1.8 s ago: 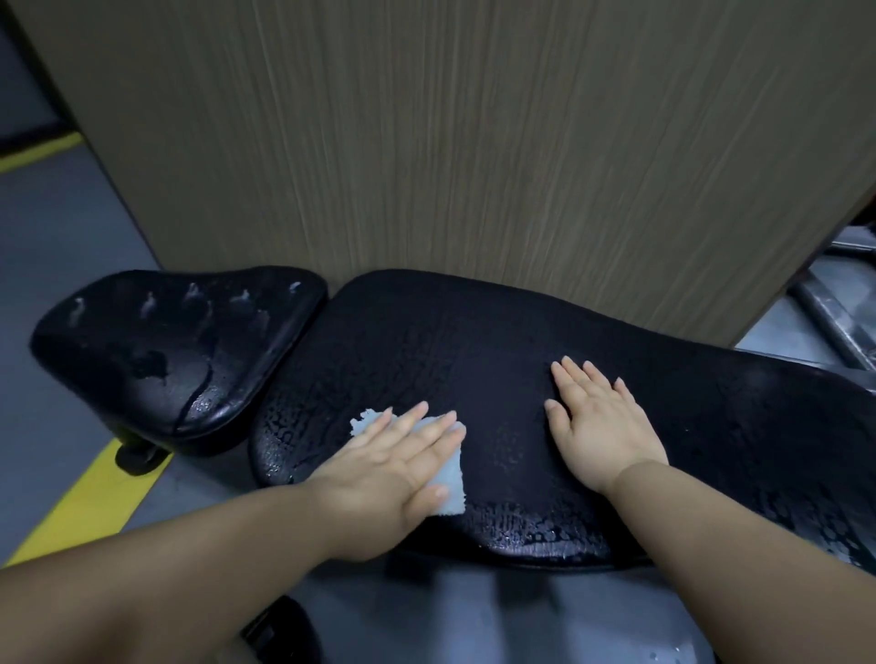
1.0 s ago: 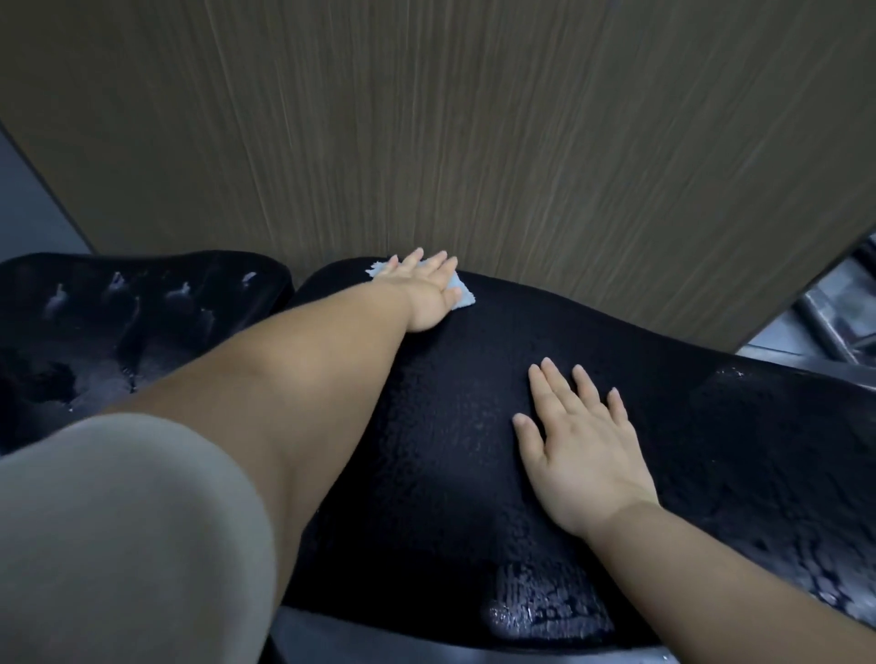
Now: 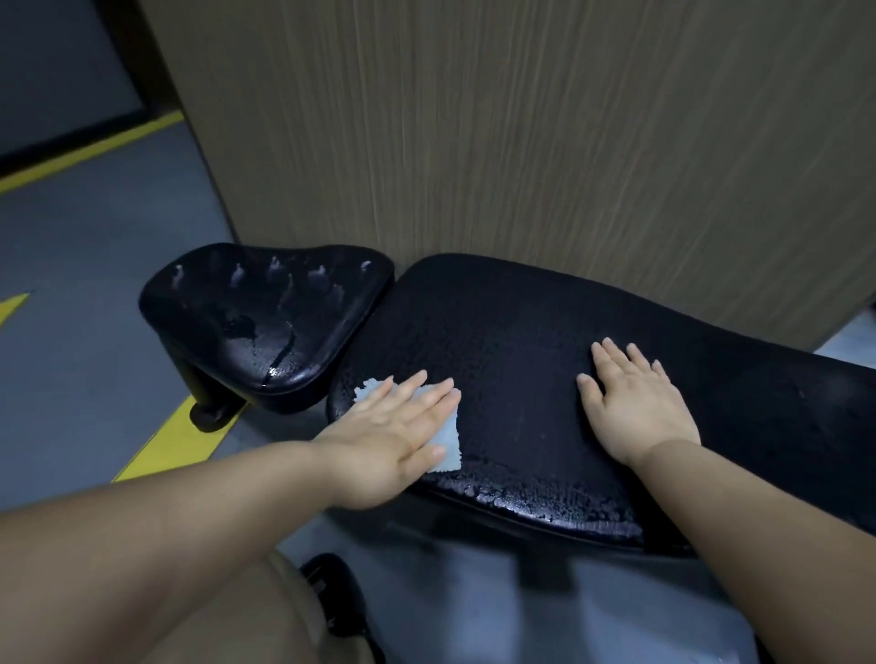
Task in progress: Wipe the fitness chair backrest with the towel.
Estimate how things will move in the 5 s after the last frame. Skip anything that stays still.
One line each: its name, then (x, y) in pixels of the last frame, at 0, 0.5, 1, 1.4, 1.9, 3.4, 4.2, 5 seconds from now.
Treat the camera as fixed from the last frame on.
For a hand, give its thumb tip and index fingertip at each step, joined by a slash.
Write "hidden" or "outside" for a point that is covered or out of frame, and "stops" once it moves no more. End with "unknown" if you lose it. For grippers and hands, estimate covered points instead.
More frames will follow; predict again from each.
light blue towel: (408, 426) (431, 311) (442, 268) (419, 296) (383, 357) (419, 394) (521, 451) (573, 444)
left hand: (441, 438)/(459, 383) (456, 316)/(460, 285) (461, 266)/(458, 243) (436, 297)/(436, 269) (411, 365)/(412, 323) (453, 403)/(456, 350) (463, 415)/(456, 363) (464, 412)/(459, 360)
right hand: (585, 372)/(598, 340) (584, 369)/(597, 336) (583, 368)/(596, 332) (582, 365)/(593, 331) (582, 366)/(595, 333) (585, 366)/(596, 333) (509, 402)/(506, 365) (533, 426)/(550, 409)

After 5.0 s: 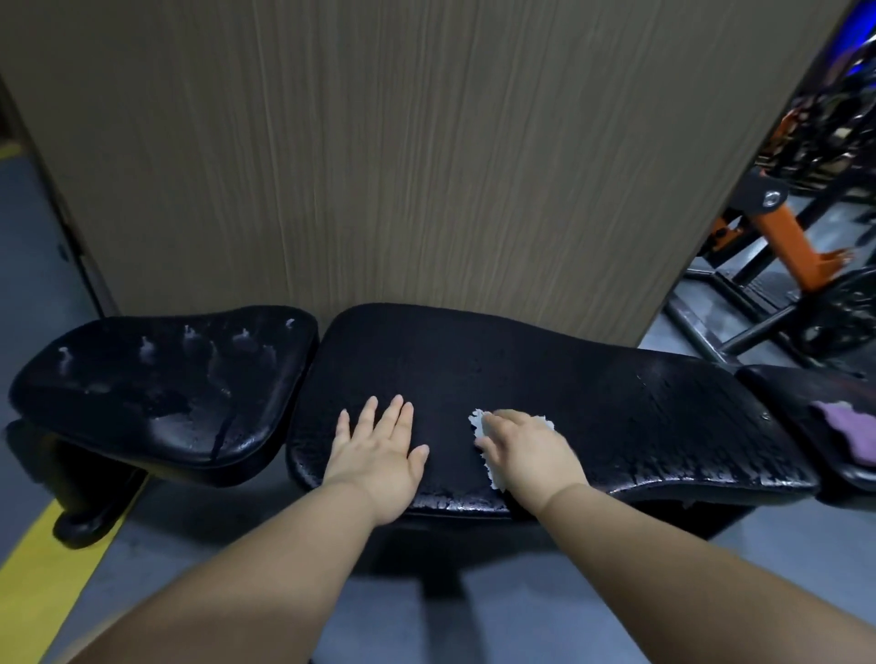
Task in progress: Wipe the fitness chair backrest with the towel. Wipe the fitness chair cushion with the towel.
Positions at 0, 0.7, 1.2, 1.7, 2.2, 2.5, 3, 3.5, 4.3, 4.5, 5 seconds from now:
light blue towel: (509, 445) (581, 385) (452, 405) (403, 395) (291, 378) (272, 404) (274, 356) (276, 366) (243, 432) (249, 397) (266, 387)
left hand: (421, 439)/(406, 396) (422, 444)/(413, 400) (412, 457)/(384, 406) (388, 469)/(374, 410) (255, 471)/(234, 452) (241, 496)/(217, 460) (257, 501)/(225, 455) (251, 472)/(225, 402) (223, 514)/(182, 414) (226, 511)/(184, 412) (255, 469)/(219, 399)
right hand: (478, 438)/(485, 422) (537, 375)/(558, 363) (426, 410)/(423, 378) (373, 394)/(372, 368) (294, 373)/(292, 380) (240, 427)/(229, 418) (266, 361)/(251, 337) (272, 370)/(252, 344) (254, 443)/(213, 433) (257, 406)/(218, 385) (274, 393)/(234, 368)

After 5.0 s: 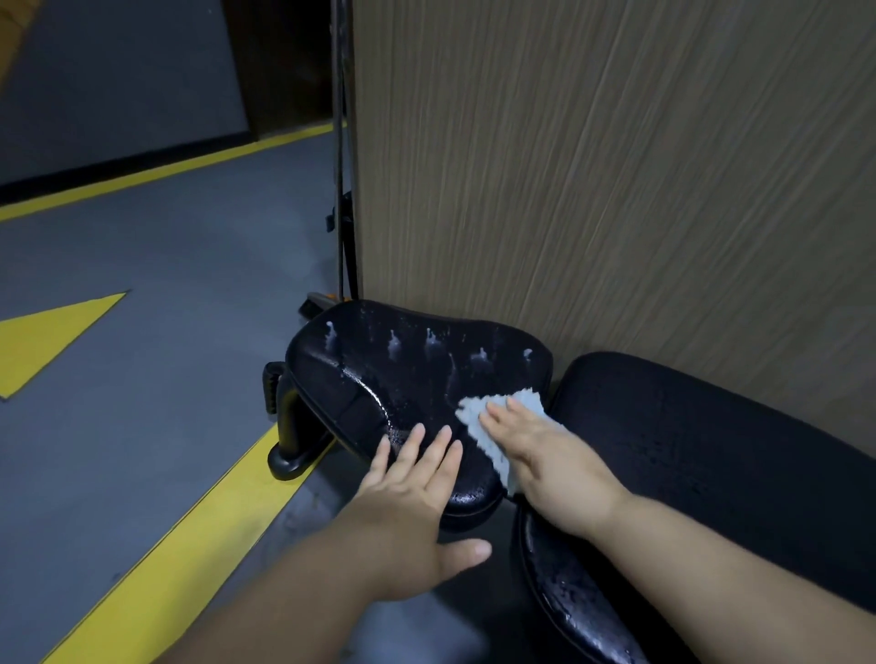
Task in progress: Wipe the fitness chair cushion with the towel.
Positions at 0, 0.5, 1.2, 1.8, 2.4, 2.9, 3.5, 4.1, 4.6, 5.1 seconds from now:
light blue towel: (506, 433) (514, 392) (535, 375) (524, 348) (522, 350) (523, 404) (522, 413) (519, 425) (490, 465) (441, 460)
left hand: (486, 538)/(459, 431) (498, 529)/(475, 425) (503, 525)/(481, 422) (506, 520)/(491, 423) (509, 526)/(494, 425) (490, 479)/(494, 414) (485, 457)/(492, 402) (478, 422)/(487, 418) (468, 433)/(476, 418) (460, 483)/(450, 444)
right hand: (513, 443)/(478, 398) (515, 400)/(498, 361) (535, 383)/(515, 377) (531, 355)/(521, 332) (519, 353)/(514, 329) (517, 415)/(502, 373) (518, 425)/(499, 380) (507, 440)/(493, 389) (543, 440)/(499, 402) (525, 449)/(494, 417)

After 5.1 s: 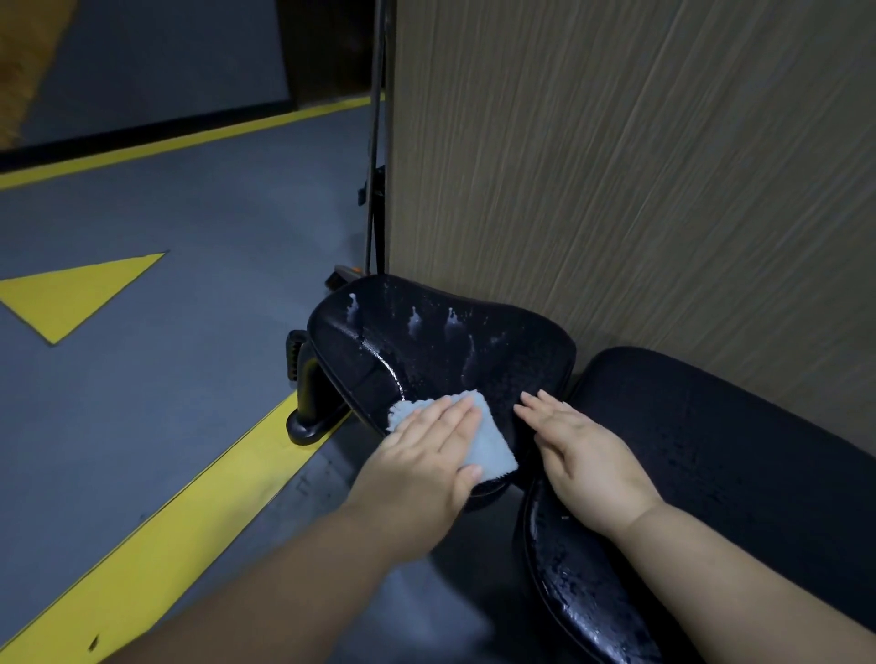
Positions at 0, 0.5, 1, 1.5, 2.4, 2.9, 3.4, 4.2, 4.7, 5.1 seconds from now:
light blue towel: (453, 440) (440, 438) (452, 435) (467, 384) (457, 413) (462, 401) (480, 348) (495, 325) (490, 361) (503, 316)
left hand: (471, 464)/(464, 426) (458, 467)/(457, 420) (475, 458)/(479, 397) (491, 397)/(498, 350) (492, 437)/(493, 380) (491, 420)/(494, 369) (503, 361)/(509, 326) (515, 335)/(517, 306) (509, 376)/(519, 338) (524, 323)/(521, 298)
right hand: (540, 437)/(510, 403) (524, 435)/(506, 396) (537, 437)/(508, 392) (547, 440)/(512, 384) (538, 433)/(514, 384) (521, 419)/(512, 374) (529, 413)/(529, 365) (535, 403)/(532, 359) (552, 400)/(541, 358) (547, 395)/(539, 353)

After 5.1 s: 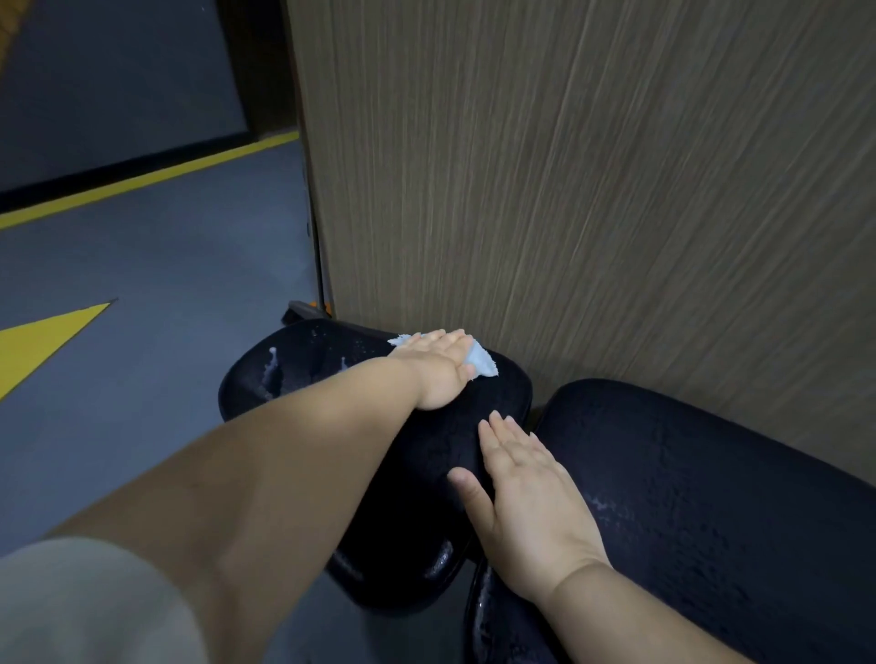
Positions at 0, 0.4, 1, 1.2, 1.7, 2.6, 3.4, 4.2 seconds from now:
light blue towel: (446, 356) (407, 427) (402, 444) (446, 398) (472, 357) (355, 487) (394, 342) (324, 435)
left hand: (469, 363)/(467, 332) (431, 445)/(444, 389) (431, 462)/(445, 404) (467, 414)/(480, 372) (487, 361)/(494, 336) (382, 510)/(401, 442) (410, 346)/(416, 324) (344, 453)/(366, 398)
right hand: (471, 479)/(481, 403) (469, 479)/(478, 409) (471, 478)/(465, 428) (469, 463)/(480, 414) (479, 463)/(474, 404) (425, 467)/(414, 415) (422, 438)/(415, 382) (418, 439)/(415, 388)

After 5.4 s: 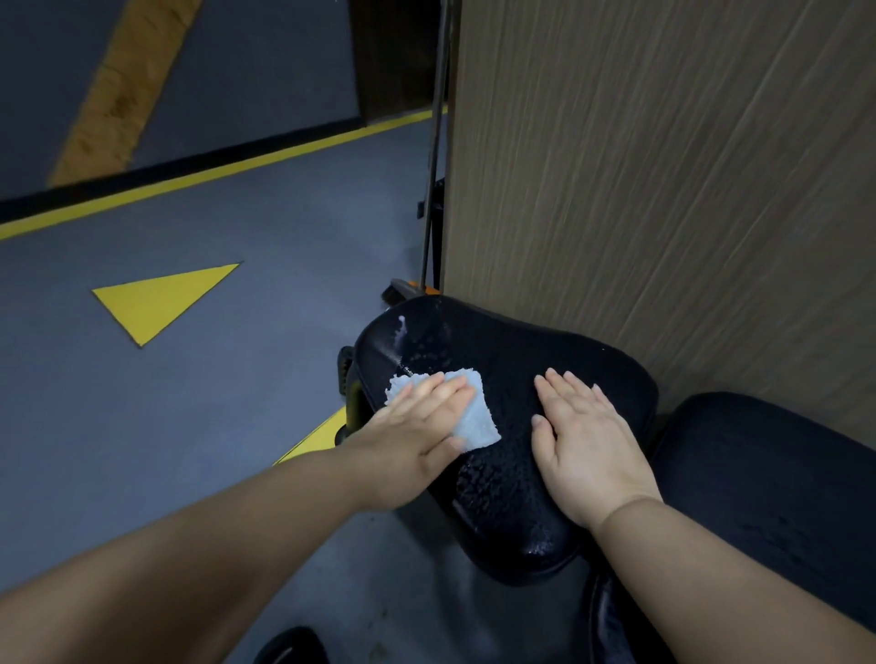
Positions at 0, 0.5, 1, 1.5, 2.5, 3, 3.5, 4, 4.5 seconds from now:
light blue towel: (443, 409) (437, 330) (431, 317) (411, 352) (395, 381) (427, 334) (449, 367) (463, 368) (487, 338)
left hand: (463, 434)/(477, 380) (455, 333)/(463, 309) (450, 322)/(453, 296) (430, 363)/(440, 327) (423, 422)/(413, 355) (450, 338)/(455, 310) (470, 380)/(481, 343) (484, 376)/(498, 341) (506, 347)/(516, 317)

